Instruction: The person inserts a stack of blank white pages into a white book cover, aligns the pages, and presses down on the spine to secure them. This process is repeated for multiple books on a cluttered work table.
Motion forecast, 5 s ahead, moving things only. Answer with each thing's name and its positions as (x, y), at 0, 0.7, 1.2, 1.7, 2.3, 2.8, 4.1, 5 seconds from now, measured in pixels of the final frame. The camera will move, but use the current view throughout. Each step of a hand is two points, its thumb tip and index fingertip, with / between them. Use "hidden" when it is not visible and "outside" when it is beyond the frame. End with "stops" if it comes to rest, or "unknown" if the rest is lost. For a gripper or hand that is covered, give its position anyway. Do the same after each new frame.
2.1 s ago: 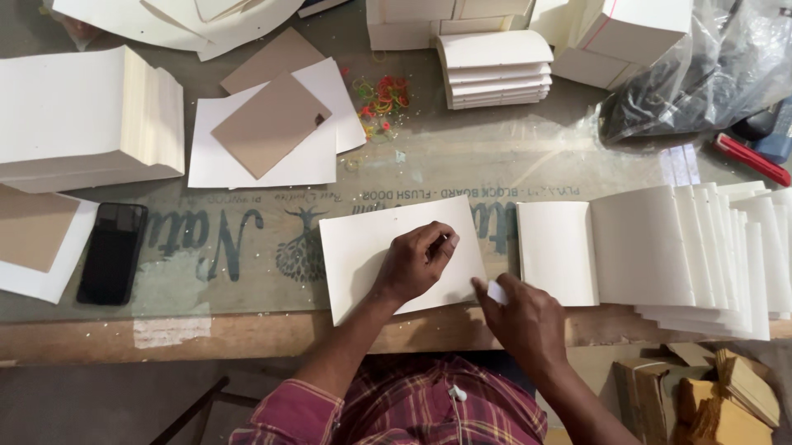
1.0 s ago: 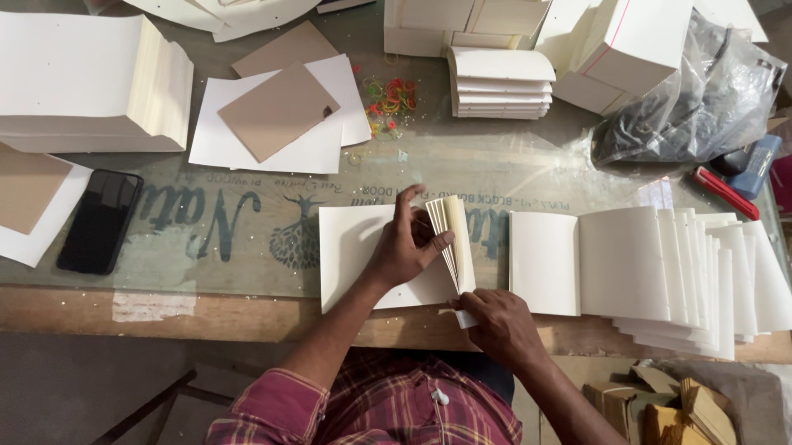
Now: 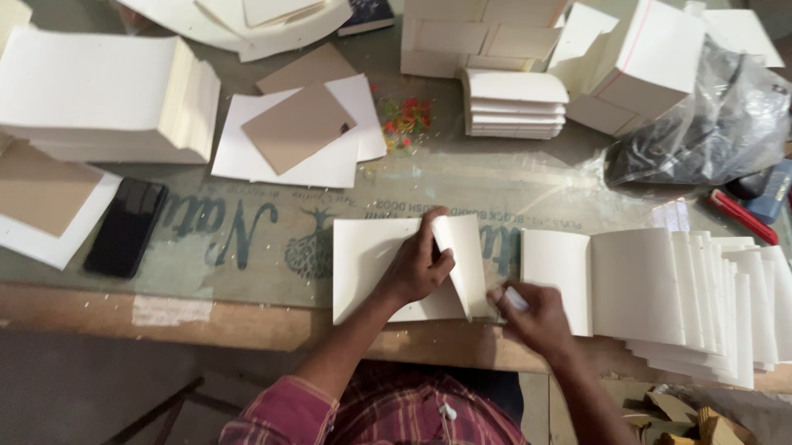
small white folding tool: (515, 298) (412, 274) (439, 266) hidden hidden hidden hidden (434, 268)
bunch of white pages: (415, 263) (423, 256) (411, 274) (407, 262) (406, 258) (407, 260) (383, 255) (400, 265)
left hand: (454, 249)/(448, 214) (376, 294)/(375, 261) (383, 306)/(381, 269) (387, 317)/(376, 281) (386, 317)/(375, 282) (387, 316)/(377, 282) (376, 280)/(384, 242) (390, 304)/(398, 251)
right hand: (490, 292)/(492, 298) (408, 278)/(414, 265) (423, 279)/(433, 247) (417, 266)/(423, 225) (411, 266)/(419, 222) (405, 270)/(415, 224) (445, 319)/(426, 294) (423, 275)/(437, 258)

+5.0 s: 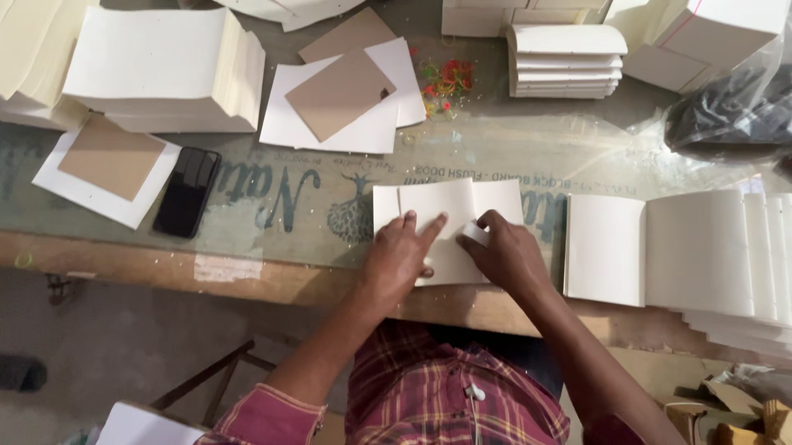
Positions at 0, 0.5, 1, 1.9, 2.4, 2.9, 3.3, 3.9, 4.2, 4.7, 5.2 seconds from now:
small white folding tool: (475, 234) (471, 235) (468, 237) (554, 264) (538, 279) (506, 306) (509, 301) (505, 303) (535, 231) (571, 260) (575, 253)
bunch of white pages: (441, 231) (440, 237) (444, 224) (599, 244) stops
bunch of white pages: hidden hidden hidden (447, 229) (447, 229) (453, 229) (451, 231) (451, 232) (449, 232) (476, 242) (481, 241)
left hand: (430, 269)/(439, 216) (424, 263)/(443, 222) (438, 269)/(430, 214) (464, 239)/(464, 221) (496, 233)/(497, 221) (500, 232)/(482, 200) (493, 231)/(478, 191) (495, 230)/(484, 214) (483, 226)/(490, 197) (407, 243)/(409, 233) (402, 240)/(406, 230)
right hand: (464, 241)/(479, 224) (475, 191)/(458, 179) (468, 239)/(491, 211) (542, 271)/(546, 251) (516, 277)/(523, 291) (514, 299)/(509, 292) (507, 291)/(502, 288) (507, 297)/(503, 290) (517, 229)/(517, 224) (547, 251)/(547, 254) (546, 248)/(541, 252)

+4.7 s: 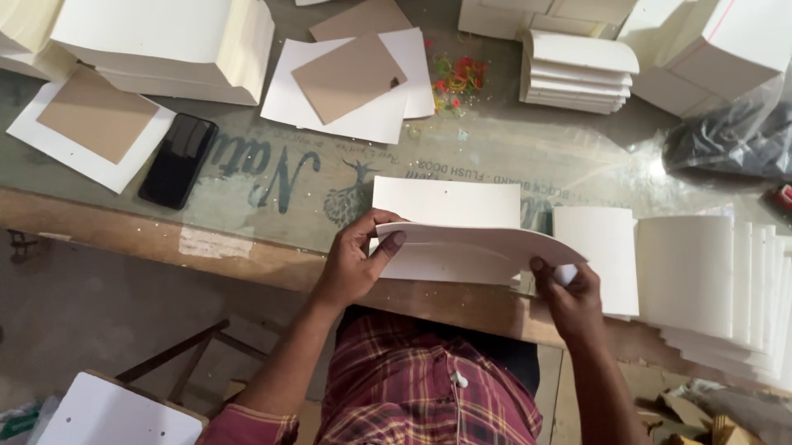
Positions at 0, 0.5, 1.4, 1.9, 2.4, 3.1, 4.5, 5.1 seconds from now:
small white folding tool: (564, 273) (569, 266) (423, 249) hidden hidden hidden (482, 246) (511, 299)
bunch of white pages: (476, 247) (480, 246) (443, 235) (429, 236) (425, 224) (424, 224) (461, 237) (602, 266)
left hand: (403, 242)/(406, 231) (397, 237)/(402, 228) (389, 262)/(410, 232) (408, 266)/(410, 233) (409, 281)/(402, 244) (410, 283)/(402, 248) (429, 271)/(418, 209) (487, 243)/(489, 235)
right hand: (542, 261)/(540, 264) (540, 259)/(535, 262) (421, 254)/(432, 256) (445, 243)/(453, 208) (442, 234)/(452, 194) (440, 237)/(445, 197) (480, 252)/(500, 229) (513, 297)/(517, 289)

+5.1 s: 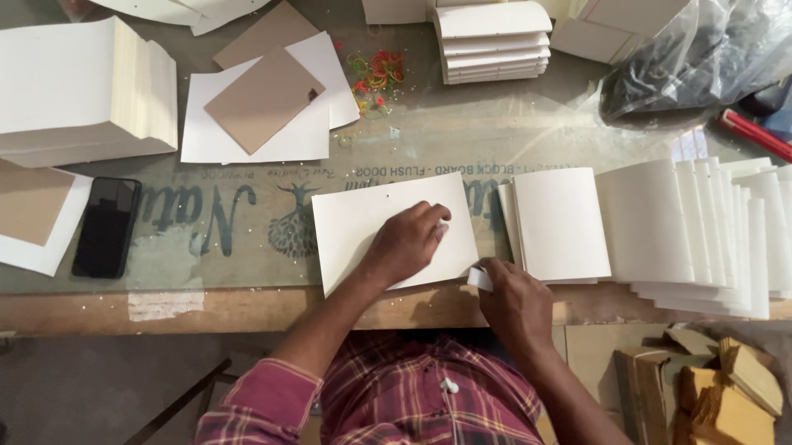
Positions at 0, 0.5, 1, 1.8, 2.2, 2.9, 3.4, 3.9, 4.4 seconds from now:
small white folding tool: (479, 278) (464, 306) (472, 304) (473, 298) (506, 221) (540, 208) (563, 199) (368, 232) hidden
bunch of white pages: (395, 232) (403, 235) (404, 232) (407, 232) (403, 238) (428, 247) (430, 224) (396, 223) (380, 229)
left hand: (442, 229)/(444, 219) (447, 227)/(428, 192) (439, 227)/(429, 195) (442, 221)/(425, 193) (356, 221)/(325, 188) (340, 261)/(341, 252) (351, 250)/(332, 213) (352, 270)/(357, 230) (376, 292)/(356, 249)
right hand: (480, 277)/(483, 267) (470, 294)/(458, 290) (480, 298)/(466, 290) (474, 288)/(469, 279) (474, 224)/(480, 225) (476, 222)/(479, 217) (512, 216)/(520, 219) (368, 242)/(380, 240) (394, 230)/(399, 183)

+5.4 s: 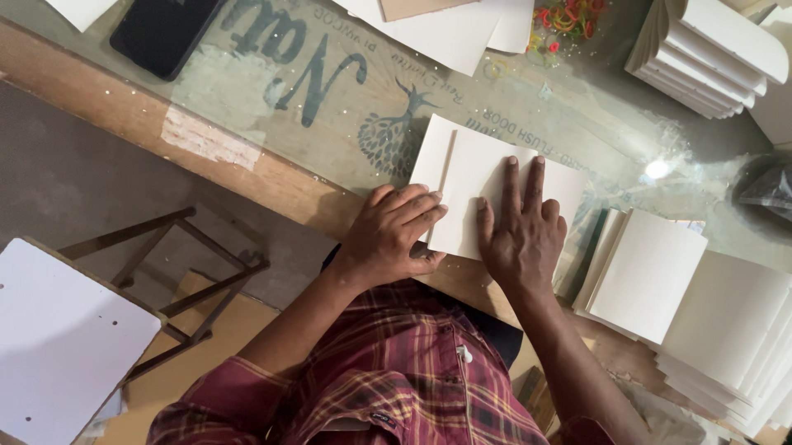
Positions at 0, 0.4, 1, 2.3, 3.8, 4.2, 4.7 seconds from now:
small white folding tool: hidden hidden hidden (603, 279) (509, 299) (508, 299) (543, 293)
bunch of white pages: (488, 200) (488, 203) (469, 197) (657, 280) (622, 241) stops
left hand: (439, 255)/(442, 209) (463, 244)/(453, 202) (450, 203)/(488, 175) (481, 211)/(477, 180) (535, 217)/(541, 185) (549, 224)/(536, 200) (523, 215)/(532, 173)
right hand: (485, 202)/(515, 161) (485, 208)/(512, 166) (505, 225)/(492, 206) (596, 286)/(615, 262) (516, 298)/(510, 284) (512, 298)/(509, 284) (529, 275)/(529, 271)

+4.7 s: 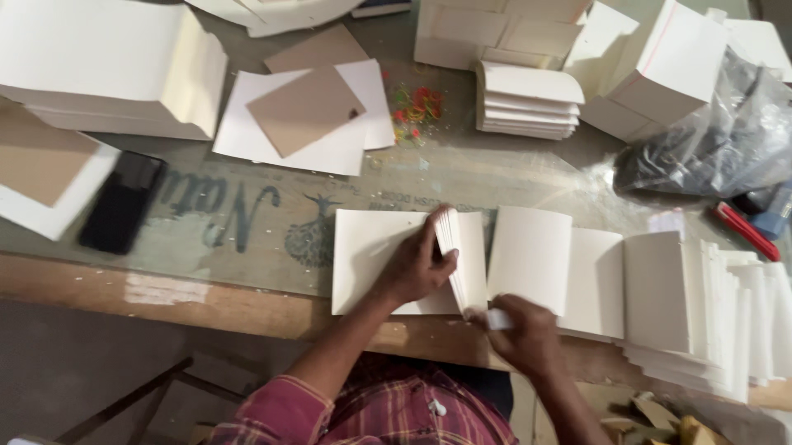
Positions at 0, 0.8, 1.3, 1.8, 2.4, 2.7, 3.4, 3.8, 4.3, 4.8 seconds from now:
small white folding tool: (499, 319) (398, 274) (442, 260) hidden hidden hidden hidden hidden (420, 263) (496, 285)
bunch of white pages: (417, 261) (418, 249) (405, 264) (400, 249) (396, 243) (403, 243) (405, 254) (400, 260) (393, 248) (529, 256)
left hand: (452, 258)/(447, 223) (371, 284)/(374, 252) (379, 297)/(378, 257) (379, 305)/(370, 266) (376, 300)/(369, 266) (380, 301)/(372, 266) (396, 286)/(392, 247) (386, 267)/(409, 236) (398, 293)/(387, 232) (390, 316)/(388, 256)
right hand: (479, 307)/(481, 305) (399, 278)/(411, 272) (415, 263)/(426, 229) (412, 250)/(421, 208) (406, 247)/(415, 207) (407, 251)/(416, 209) (415, 255)/(416, 217) (435, 219)/(429, 207) (423, 262)/(442, 234) (501, 291)/(506, 261)

